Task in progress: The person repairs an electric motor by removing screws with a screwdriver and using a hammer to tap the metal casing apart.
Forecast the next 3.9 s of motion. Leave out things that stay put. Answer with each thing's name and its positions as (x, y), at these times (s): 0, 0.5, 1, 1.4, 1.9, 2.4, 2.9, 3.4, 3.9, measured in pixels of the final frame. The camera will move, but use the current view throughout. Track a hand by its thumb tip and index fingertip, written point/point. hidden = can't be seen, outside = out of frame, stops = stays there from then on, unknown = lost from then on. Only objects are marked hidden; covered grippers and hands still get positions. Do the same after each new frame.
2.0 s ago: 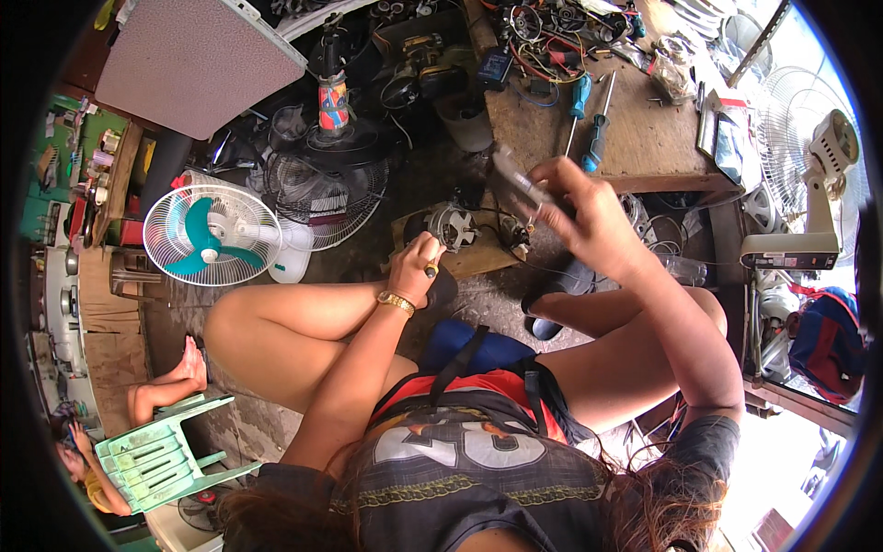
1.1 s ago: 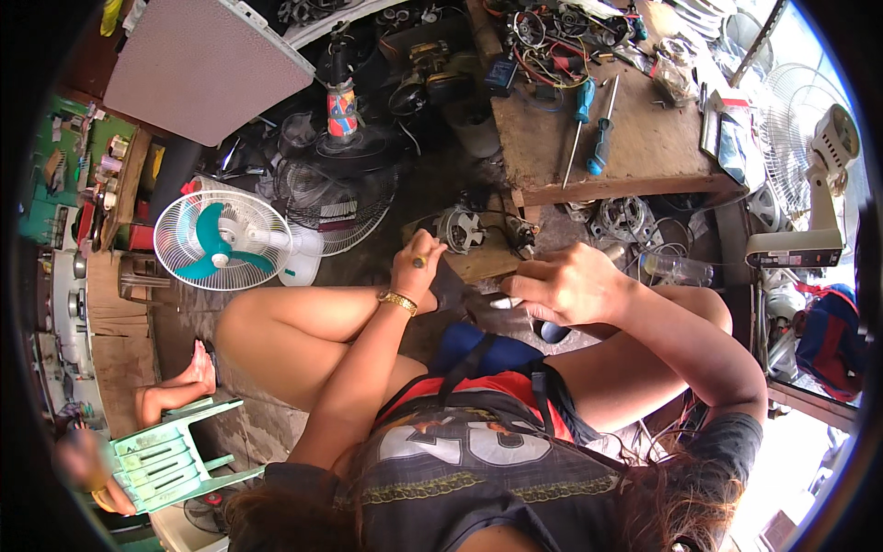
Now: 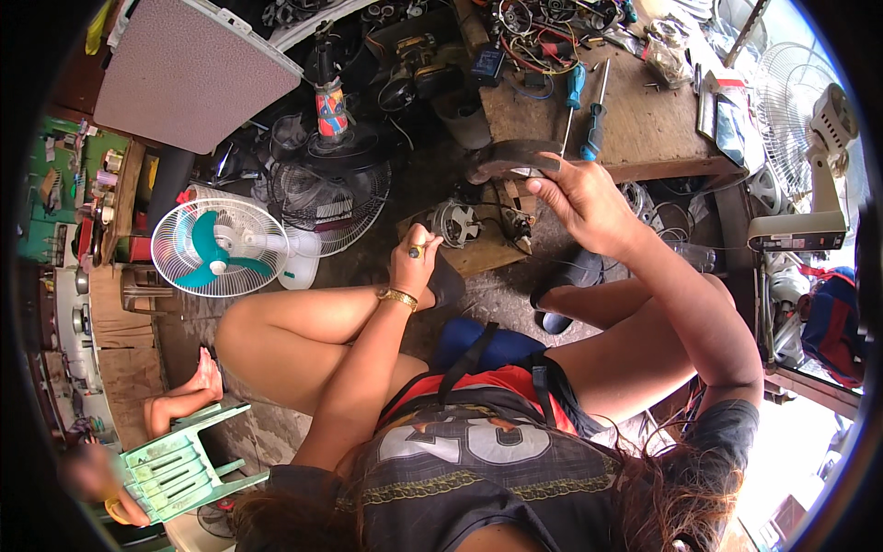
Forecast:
claw hammer: (535, 171) (479, 293) (500, 277) (537, 142) (523, 151) (465, 221) (455, 250) (461, 167) (447, 194)
yellow-handled screwdriver: (419, 248) (444, 254) (450, 253) (407, 235) (420, 238) (435, 244) (426, 234) (417, 224) (424, 230)
left hand: (441, 238)/(426, 239) (449, 243)/(443, 243) (450, 239)/(440, 239) (433, 228)/(422, 231) (439, 231)/(428, 234) (444, 236)/(438, 233) (449, 232)/(441, 219) (439, 225)/(428, 226) (443, 229)/(433, 227)
right hand: (528, 184)/(535, 174) (480, 301)/(484, 278) (492, 276)/(490, 256) (529, 155)/(531, 152) (515, 164)/(516, 154) (454, 236)/(460, 218) (438, 265)/(432, 236) (450, 180)/(449, 166) (442, 207)/(451, 193)

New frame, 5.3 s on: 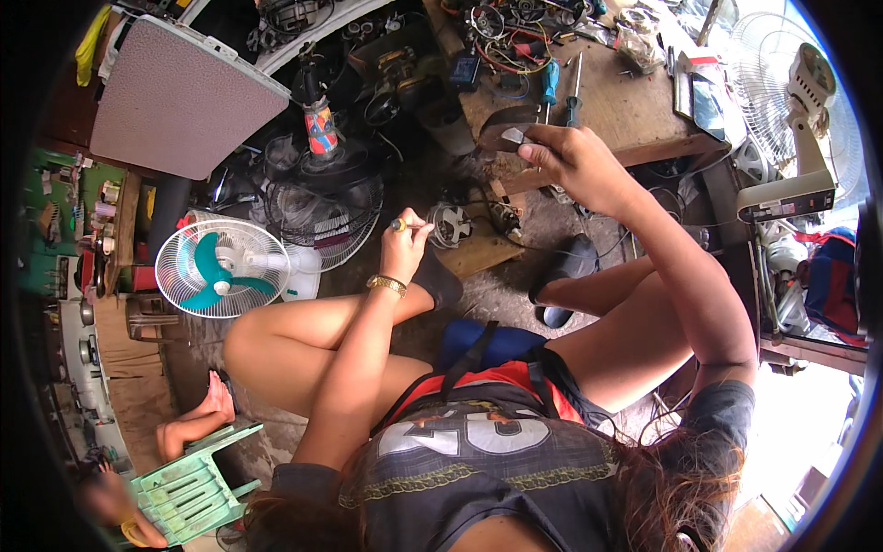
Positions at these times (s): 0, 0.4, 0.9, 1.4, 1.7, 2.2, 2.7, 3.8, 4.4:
claw hammer: (524, 139) (509, 137) (505, 143) (481, 197) (476, 196) (483, 175) (481, 175) (475, 237) (475, 237)
yellow-handled screwdriver: (406, 225) (407, 236) (411, 240) (435, 245) (404, 234) (407, 235) (413, 237) (435, 251) (427, 246)
left hand: (429, 226)/(418, 226) (429, 232)/(418, 234) (431, 232)/(420, 235) (442, 235)/(434, 235) (426, 229)/(417, 231) (429, 231)/(419, 233) (432, 231)/(421, 234) (440, 242)/(434, 241) (433, 232)/(432, 229)
right hand: (523, 147)/(530, 143) (506, 146)/(515, 143) (503, 154)/(516, 154) (484, 212)/(497, 199) (472, 211)/(485, 202) (483, 187)/(493, 179) (479, 187)/(486, 177) (475, 250)/(481, 230) (478, 243)/(481, 221)

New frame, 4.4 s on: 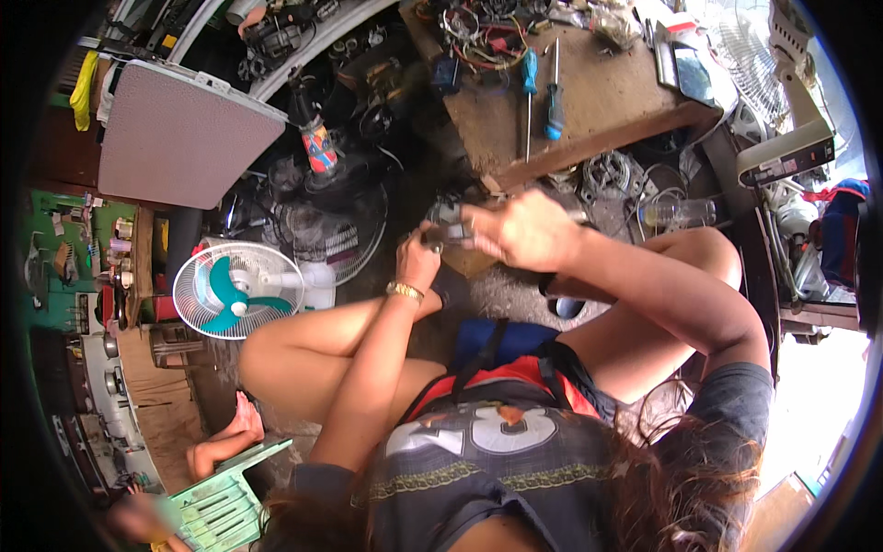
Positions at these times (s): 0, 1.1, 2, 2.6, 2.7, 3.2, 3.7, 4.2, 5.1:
claw hammer: (469, 232) (469, 172) (444, 186) (435, 175) (435, 176) (437, 218) (409, 201) (560, 92) (623, 102)
yellow-handled screwdriver: (433, 247) (429, 233) (430, 229) (415, 229) (417, 230) (414, 229) (412, 229) (399, 205) (460, 147)
left hand: (438, 233)/(436, 230) (440, 229)/(431, 230) (439, 227)/(433, 224) (435, 226)/(426, 227) (436, 226)/(426, 227) (435, 230)/(430, 221) (429, 231)/(424, 231) (424, 198)/(416, 205) (466, 157)/(448, 146)
right hand: (473, 237)/(475, 216) (463, 187)/(479, 173) (435, 211)/(444, 192) (434, 190)/(450, 177) (433, 191)/(450, 178) (426, 229)/(435, 210) (414, 213)/(429, 198) (566, 101)/(569, 88) (593, 265)/(606, 235)

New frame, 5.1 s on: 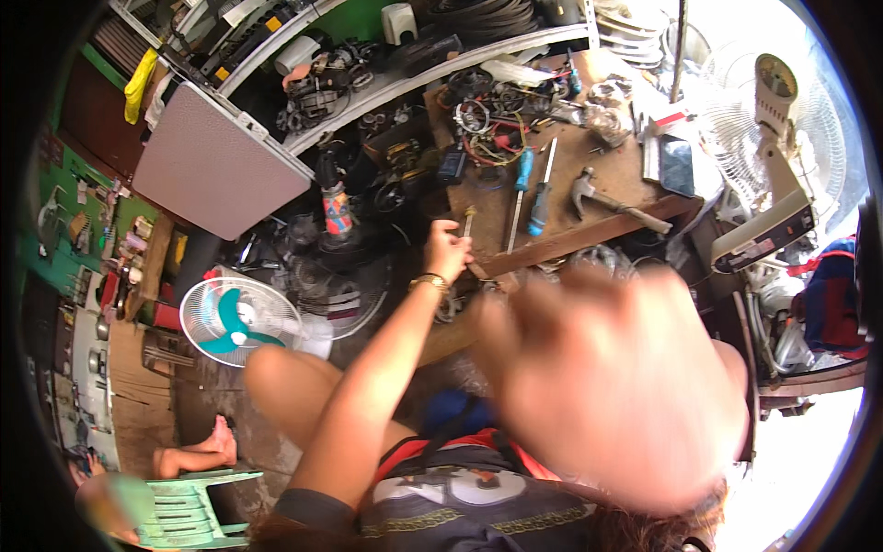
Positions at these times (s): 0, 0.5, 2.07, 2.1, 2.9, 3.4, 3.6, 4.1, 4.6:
yellow-handled screwdriver: (466, 229) hidden (493, 203) stops
black and blue screwdriver: (542, 188) (542, 188) (542, 188) (542, 188) (497, 262) (489, 328) (488, 327) (498, 322) (493, 309)
left hand: (472, 238)/(458, 226) (500, 217)/(491, 205) (461, 325)/(455, 278) (461, 325)/(455, 278) (463, 324)/(462, 281) stops
right hand: (520, 337)/(531, 316) (461, 192)/(460, 186) (511, 189)/(522, 179) (521, 187)/(533, 175) (552, 279)/(544, 262) (520, 350)/(513, 337) (518, 349)/(511, 337) (520, 329)/(512, 329) (521, 323)/(514, 313)

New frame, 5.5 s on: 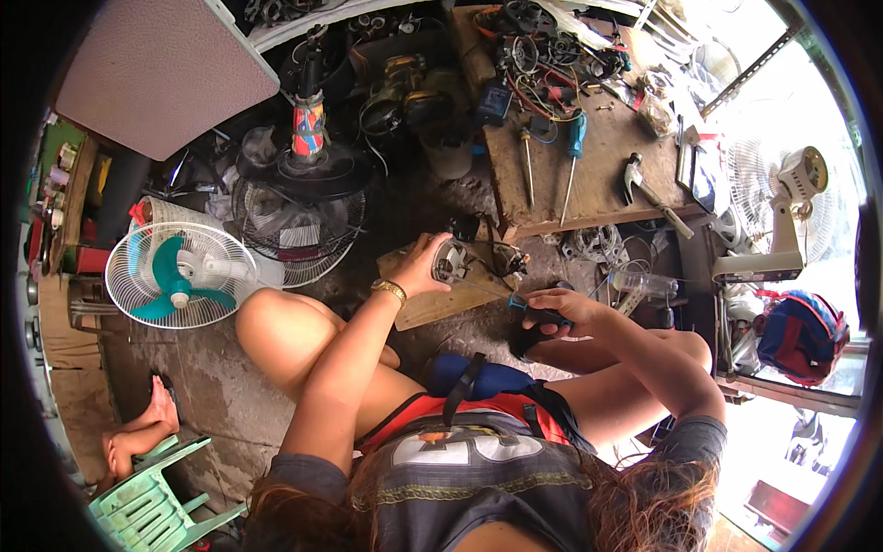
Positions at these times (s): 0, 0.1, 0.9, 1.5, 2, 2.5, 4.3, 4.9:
black and blue screwdriver: (519, 304) (517, 301) (511, 281) (516, 289) (512, 286) (510, 286) stops
right hand: (535, 308)/(517, 299) (531, 311)/(517, 301) (537, 299)/(516, 272) (541, 287)/(524, 274) (537, 296)/(517, 275) (526, 308)/(511, 285) (520, 293)/(514, 275) (517, 292)/(523, 269)

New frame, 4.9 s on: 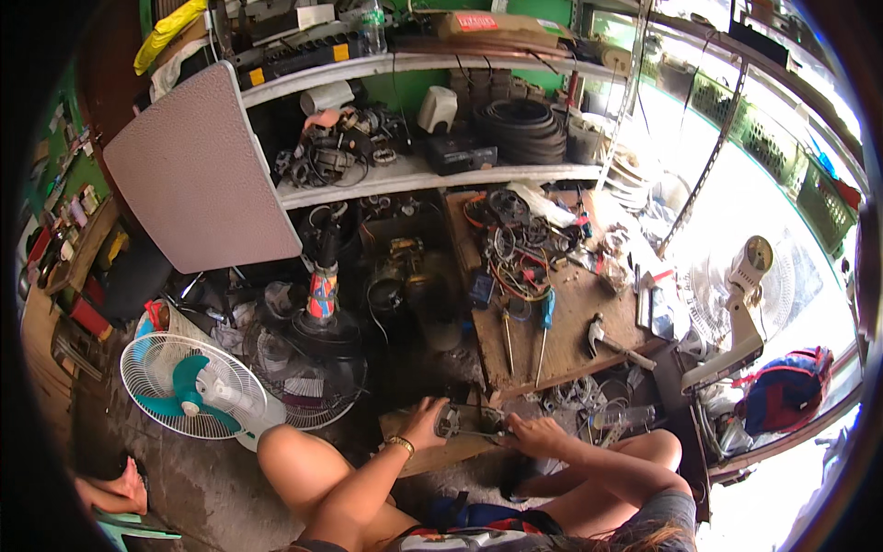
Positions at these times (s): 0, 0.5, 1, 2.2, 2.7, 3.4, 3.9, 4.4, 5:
black and blue screwdriver: (497, 436) (514, 438) (511, 437) (531, 437) (527, 437) (514, 435) (602, 408) (623, 315) (602, 332)
metal electric motor: (446, 421) (451, 422) (450, 422) (456, 423) (455, 423) (451, 426) (512, 420) (531, 412) (464, 406)
left hand: (446, 439)/(448, 399) (449, 440)/(452, 399) (448, 442)/(453, 400) (451, 445)/(456, 400) (450, 444)/(456, 398) (458, 449)/(459, 404) (512, 447)/(512, 399) (501, 439)/(551, 386) (442, 433)/(482, 378)
right hand: (508, 444)/(512, 425) (499, 437)/(508, 437) (498, 439)/(503, 437) (483, 436)/(486, 429) (472, 430)/(475, 422) (460, 436)/(456, 422) (531, 420)/(531, 402) (549, 320)/(561, 318) (518, 339)/(507, 333)

